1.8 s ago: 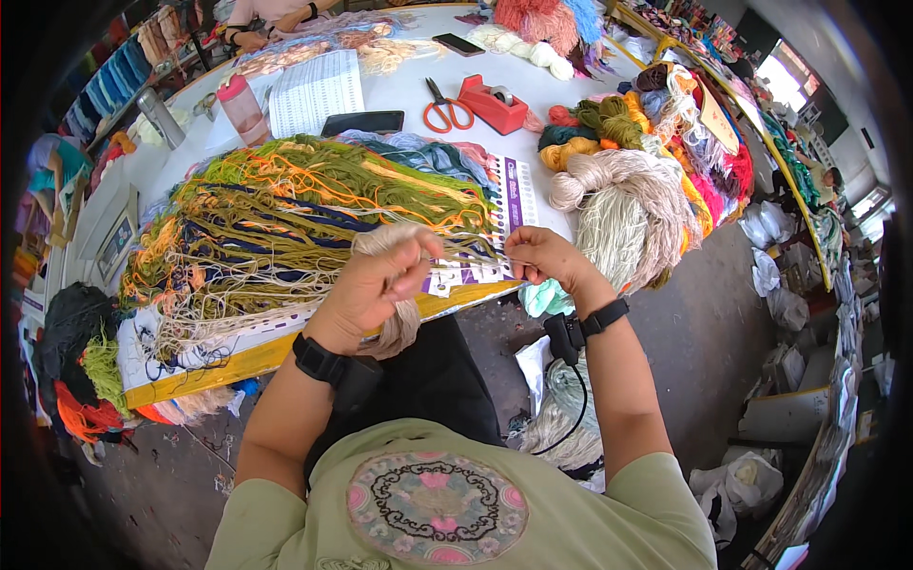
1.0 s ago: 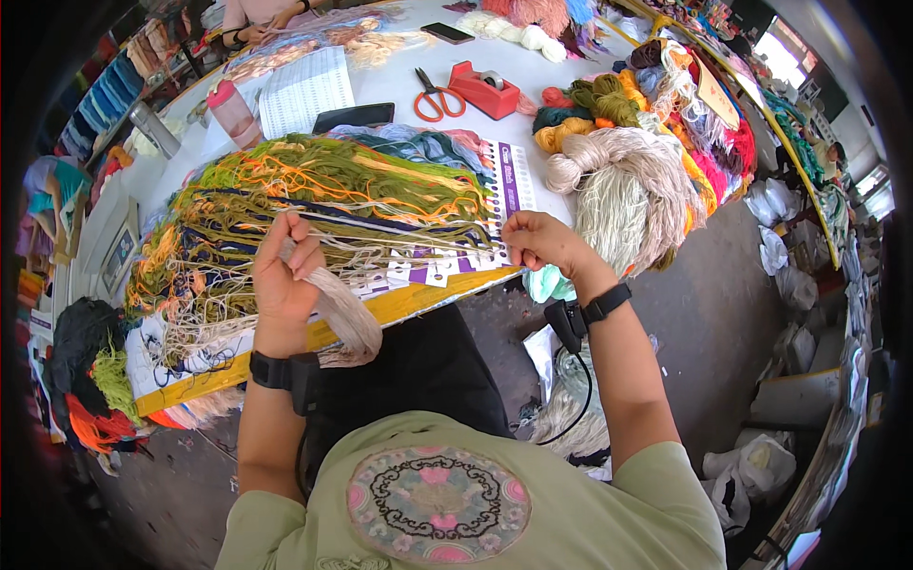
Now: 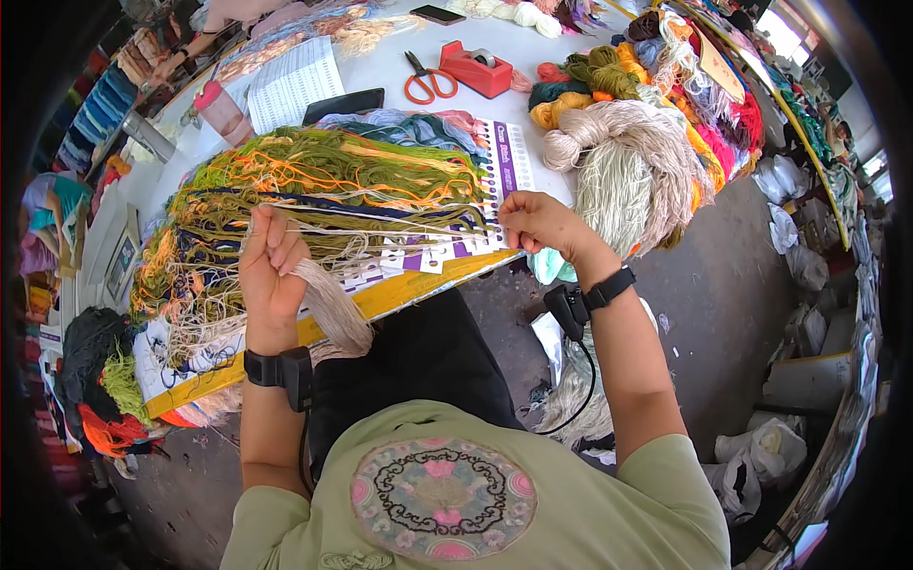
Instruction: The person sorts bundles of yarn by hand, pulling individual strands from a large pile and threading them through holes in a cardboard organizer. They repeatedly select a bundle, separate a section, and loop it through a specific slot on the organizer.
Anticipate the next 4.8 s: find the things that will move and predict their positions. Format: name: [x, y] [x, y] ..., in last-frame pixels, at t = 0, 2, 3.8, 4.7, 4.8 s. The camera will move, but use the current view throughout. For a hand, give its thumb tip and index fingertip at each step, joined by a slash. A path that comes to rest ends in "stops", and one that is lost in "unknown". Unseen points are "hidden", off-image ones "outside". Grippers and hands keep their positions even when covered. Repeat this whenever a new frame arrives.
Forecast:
small beige yarn bundle: [332, 305] [315, 274] [323, 304] [280, 293] [283, 293]
thin beige yarn strand: [382, 218] [427, 241] hidden hidden hidden
left hand: [255, 212]/[268, 208] [375, 258]/[365, 228] [261, 370]/[295, 359] [236, 349]/[271, 348] [293, 390]/[312, 389]
right hand: [504, 222]/[504, 223] [507, 217]/[507, 221] [365, 348]/[357, 337] [321, 328]/[303, 306] [299, 306]/[279, 284]

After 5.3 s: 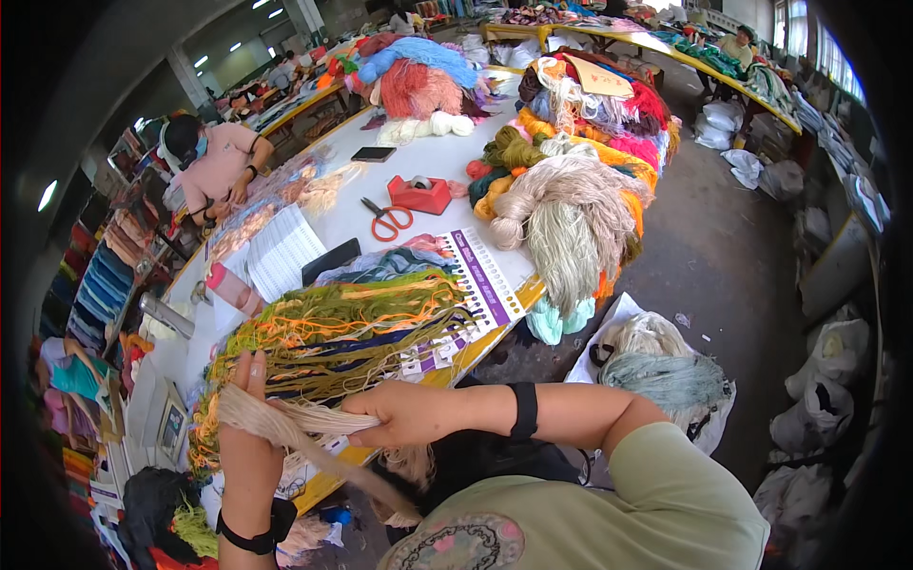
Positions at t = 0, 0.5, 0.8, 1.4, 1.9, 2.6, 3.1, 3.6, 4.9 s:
small beige yarn bundle: [292, 425] [349, 457] [340, 441] [357, 421] [369, 420] [317, 402] stops
large beige yarn skein: [568, 185] [568, 185] [568, 185] [586, 189] [707, 173] [386, 369] [378, 396] [400, 429] [282, 521]
left hand: [270, 419]/[263, 370] [371, 488]/[384, 468] [318, 477]/[318, 464] [278, 418]/[279, 405] [285, 398]/[272, 384] [354, 438]/[345, 402] [352, 417]/[361, 384] [389, 438]/[358, 413] [254, 531]/[259, 497]
right hand: [357, 442]/[353, 429] [346, 452]/[332, 423] [356, 400]/[369, 399] [534, 214]/[525, 195] [729, 153]/[697, 136] [401, 335]/[380, 367] [415, 443]/[407, 441] [397, 437]/[375, 407] [313, 507]/[277, 492]

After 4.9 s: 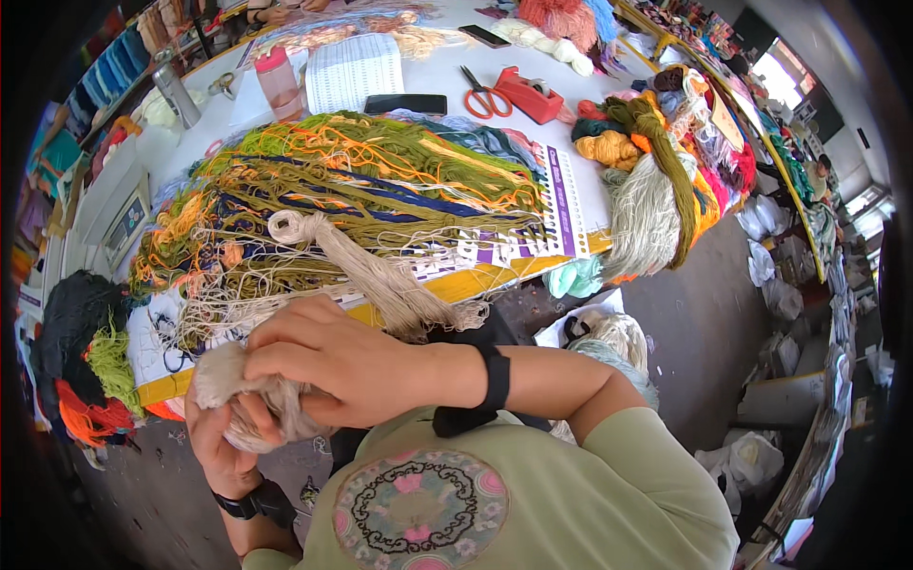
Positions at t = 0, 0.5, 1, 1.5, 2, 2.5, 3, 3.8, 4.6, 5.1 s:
small beige yarn bundle: [368, 272] [368, 272] [362, 267] [275, 303] [316, 340] [326, 349] [330, 320] [288, 268] [117, 185] [86, 273]
large beige yarn skein: [254, 399] [262, 390] [192, 460] [230, 367] [261, 344] [270, 337] [251, 335] [214, 284] [94, 320] [46, 349]
left hand: [203, 404]/[218, 349] [273, 420]/[263, 395] [192, 523]/[149, 443] [277, 363]/[246, 308] [312, 349]/[297, 319] [317, 358]/[307, 322] [284, 342]/[280, 311] [272, 283]/[268, 260] unknown
right hand: [305, 386]/[267, 355] [284, 381]/[258, 359] [331, 238]/[310, 218] [300, 307]/[271, 283] [322, 345]/[300, 325] [334, 358]/[320, 342] [334, 323]/[321, 296] [311, 286]/[283, 257] [294, 196]/[297, 180] [330, 204]/[332, 202]

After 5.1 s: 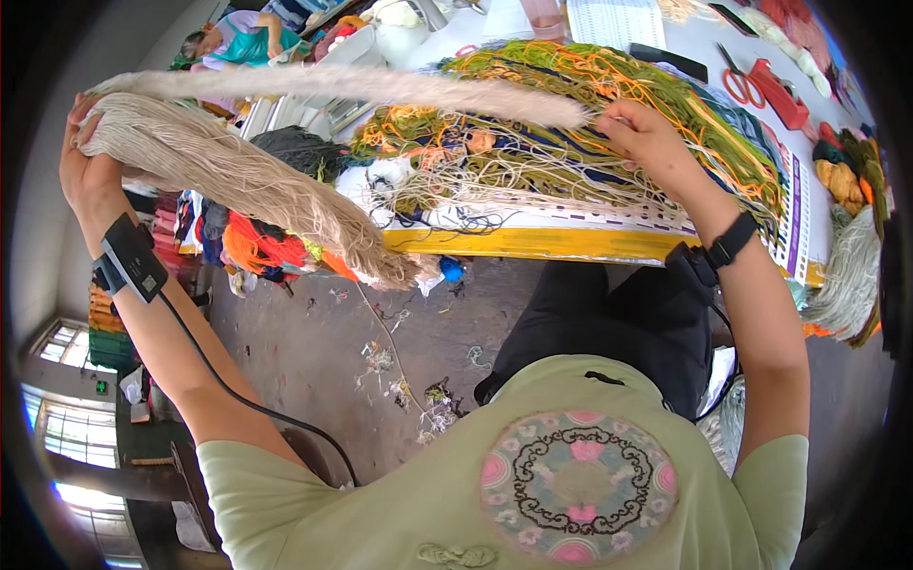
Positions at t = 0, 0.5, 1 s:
large beige yarn skein: [235, 171] [469, 276] [494, 282]
left hand: [76, 108]/[77, 100] [447, 222]/[536, 253] [494, 262]/[568, 302]
right hand: [599, 126]/[598, 127] [492, 283]/[439, 197] [509, 297]/[439, 201]

